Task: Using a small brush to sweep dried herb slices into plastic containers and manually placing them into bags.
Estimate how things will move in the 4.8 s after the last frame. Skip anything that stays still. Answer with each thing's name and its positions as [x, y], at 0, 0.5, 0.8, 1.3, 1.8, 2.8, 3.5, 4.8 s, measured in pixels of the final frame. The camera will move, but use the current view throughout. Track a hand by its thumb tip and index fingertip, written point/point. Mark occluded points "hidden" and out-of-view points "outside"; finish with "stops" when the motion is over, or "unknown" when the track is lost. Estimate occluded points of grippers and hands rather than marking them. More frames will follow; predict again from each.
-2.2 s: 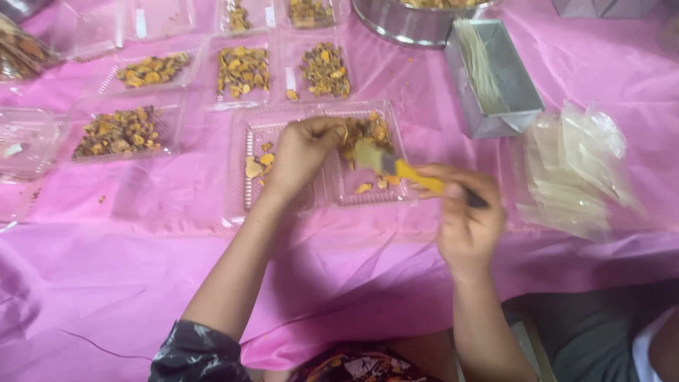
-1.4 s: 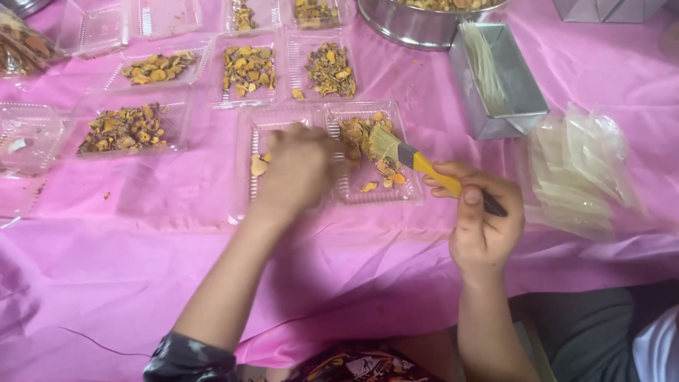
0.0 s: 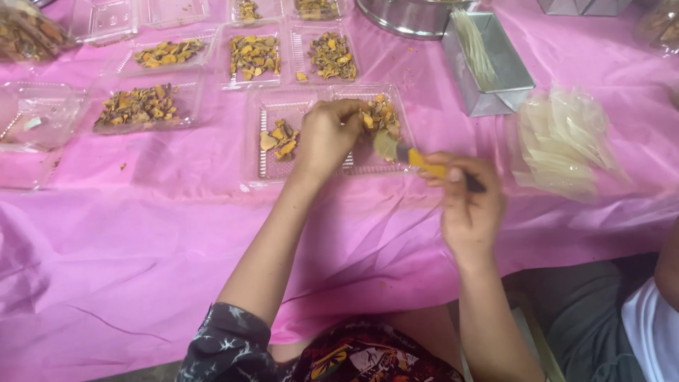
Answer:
small yellow-handled brush: [422, 161] [453, 104] [451, 112] [440, 121] [440, 121] [444, 121] [433, 117] [444, 124]
large orange dried herb slice: hidden hidden hidden [366, 117] [364, 129] [362, 115] [371, 110] [289, 130]
left hand: [360, 121]/[367, 110] [291, 122]/[299, 114] [372, 129]/[370, 119] [361, 113]/[366, 106] [358, 123]/[368, 113] [355, 115]/[363, 105] [355, 116]/[362, 111] [365, 97]/[368, 89]
right hand: [462, 170]/[455, 166] [510, 117]/[496, 118] [500, 120]/[489, 119] [491, 122]/[483, 122] [492, 121]/[483, 122] [499, 123]/[489, 123] [478, 130]/[466, 127] [484, 141]/[477, 132]

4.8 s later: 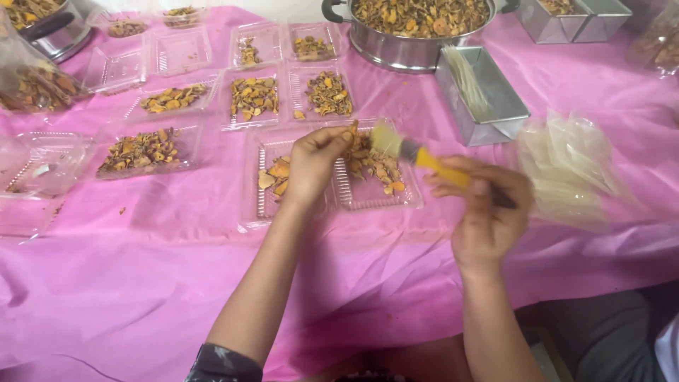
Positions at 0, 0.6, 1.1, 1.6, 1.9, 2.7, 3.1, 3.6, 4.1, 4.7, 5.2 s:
small yellow-handled brush: [431, 161] [444, 166] [414, 171] [424, 168] [426, 166] [419, 168] [418, 162] [401, 174] [385, 174] [439, 165] [436, 169]
left hand: [353, 134]/[356, 126] [356, 181]/[360, 176] [349, 138]/[357, 137] [342, 161]/[342, 155] [357, 158]/[352, 159] [339, 153]/[336, 148] [353, 144]/[353, 145] [355, 143]/[351, 149] [338, 155]/[341, 144] [378, 179]/[381, 168] [376, 175]/[375, 157]
right hand: [473, 178]/[467, 168] [486, 174]/[482, 171] [449, 191]/[442, 183] [467, 180]/[464, 173] [474, 180]/[470, 173] [458, 181]/[456, 173] [456, 181]/[452, 173] [446, 179]/[442, 175] [428, 183]/[424, 178] [499, 186]/[491, 177] [491, 186]/[487, 179]

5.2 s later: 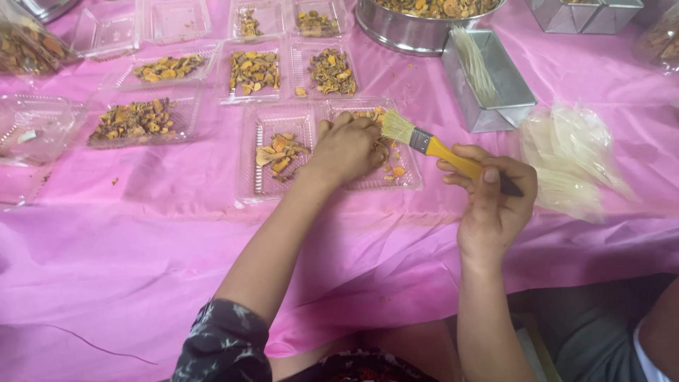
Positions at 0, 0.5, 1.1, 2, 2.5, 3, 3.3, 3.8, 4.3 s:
small yellow-handled brush: [441, 150] [444, 149] [421, 159] [444, 161] [436, 152] [450, 152] [445, 145] [444, 154] [449, 150]
left hand: [377, 158]/[377, 140] [379, 139]/[378, 141] [365, 117]/[364, 115] [383, 159]/[368, 157] [374, 137]/[379, 124] [366, 149]/[363, 150] [370, 120]/[370, 114] [336, 162]/[341, 153] [367, 142]/[367, 142]
right hand: [496, 169]/[492, 162] [499, 167]/[495, 162] [461, 165]/[455, 161] [496, 171]/[489, 163] [487, 173]/[481, 166] [508, 174]/[500, 165] [485, 170]/[477, 162] [494, 164]/[486, 162] [499, 172]/[491, 163]

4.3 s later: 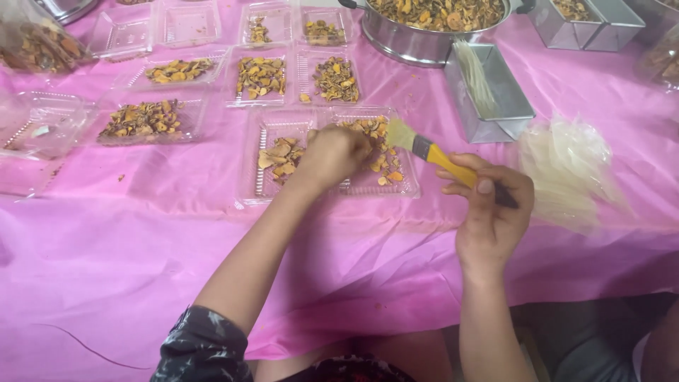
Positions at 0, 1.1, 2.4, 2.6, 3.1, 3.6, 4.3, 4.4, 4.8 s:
small yellow-handled brush: [440, 158] [457, 169] [419, 167] [429, 166] [433, 166] [393, 164] [434, 162] [434, 151] [389, 147]
left hand: [366, 149]/[365, 149] [343, 145]/[345, 145] [287, 154]/[282, 151] [337, 150]/[332, 143] [369, 155]/[366, 152] [345, 129]/[349, 124] [360, 134]/[353, 134] [365, 130]/[362, 133] [356, 124]/[358, 122]
right hand: [487, 181]/[480, 172] [505, 183]/[498, 178] [463, 180]/[458, 175] [479, 180]/[473, 176] [482, 179]/[476, 175] [428, 169]/[425, 168] [480, 173]/[475, 169] [477, 166]/[472, 159] [425, 157]/[422, 154]

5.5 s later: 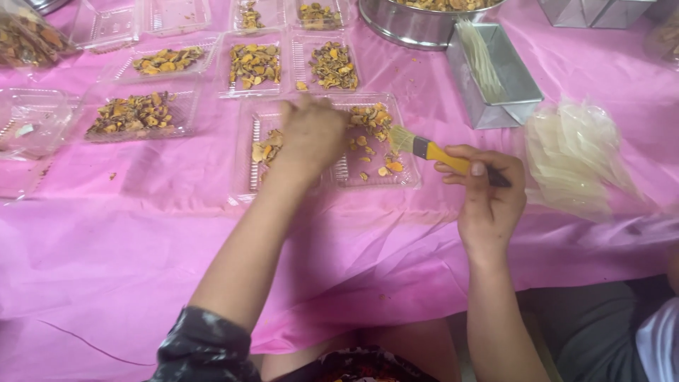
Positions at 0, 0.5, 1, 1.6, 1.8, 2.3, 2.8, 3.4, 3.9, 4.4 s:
small yellow-handled brush: [438, 154] [443, 139] [413, 151] [428, 140] [400, 147] [434, 143] [437, 153] [440, 150] [427, 153] [435, 130]
left hand: [339, 135]/[341, 123] [372, 131]/[373, 125] [302, 138]/[284, 128] [362, 131]/[362, 134] [356, 102]/[361, 105] [306, 145]/[312, 137] [374, 152]/[371, 151] [383, 146]/[378, 146] [315, 123]/[317, 121] [385, 163]/[391, 154]
right hand: [484, 162]/[477, 157] [482, 164]/[475, 157] [452, 158]/[446, 154] [466, 166]/[461, 159] [438, 163]/[432, 162] [477, 168]/[471, 161] [487, 172]/[479, 167] [489, 171]/[481, 165] [468, 163]/[462, 159] [484, 138]/[474, 139]

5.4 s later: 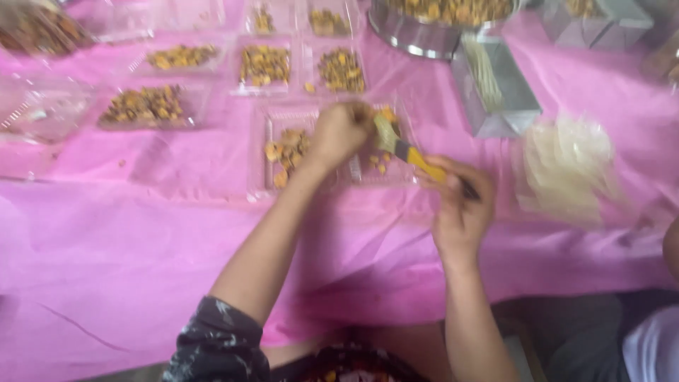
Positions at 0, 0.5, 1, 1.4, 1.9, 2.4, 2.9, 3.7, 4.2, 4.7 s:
small yellow-handled brush: [418, 159] [439, 146] [445, 150] [433, 152] [454, 127] [458, 136] [429, 152] [449, 137] stops
left hand: [372, 119]/[373, 119] [304, 130]/[302, 126] [379, 158]/[379, 155] [379, 115]/[383, 117] [308, 131]/[305, 128] [391, 158]/[392, 150] [390, 108]/[391, 108] [380, 189]/[377, 182] [363, 171]/[359, 169] [373, 135]/[370, 126]
right hand: [464, 170]/[459, 166] [484, 160]/[479, 160] [492, 161]/[488, 160] [482, 160]/[478, 159] [502, 141]/[495, 141] [504, 146]/[498, 146] [486, 160]/[482, 157] [492, 152]/[484, 149] [498, 158]/[492, 155] [494, 160]/[489, 155]

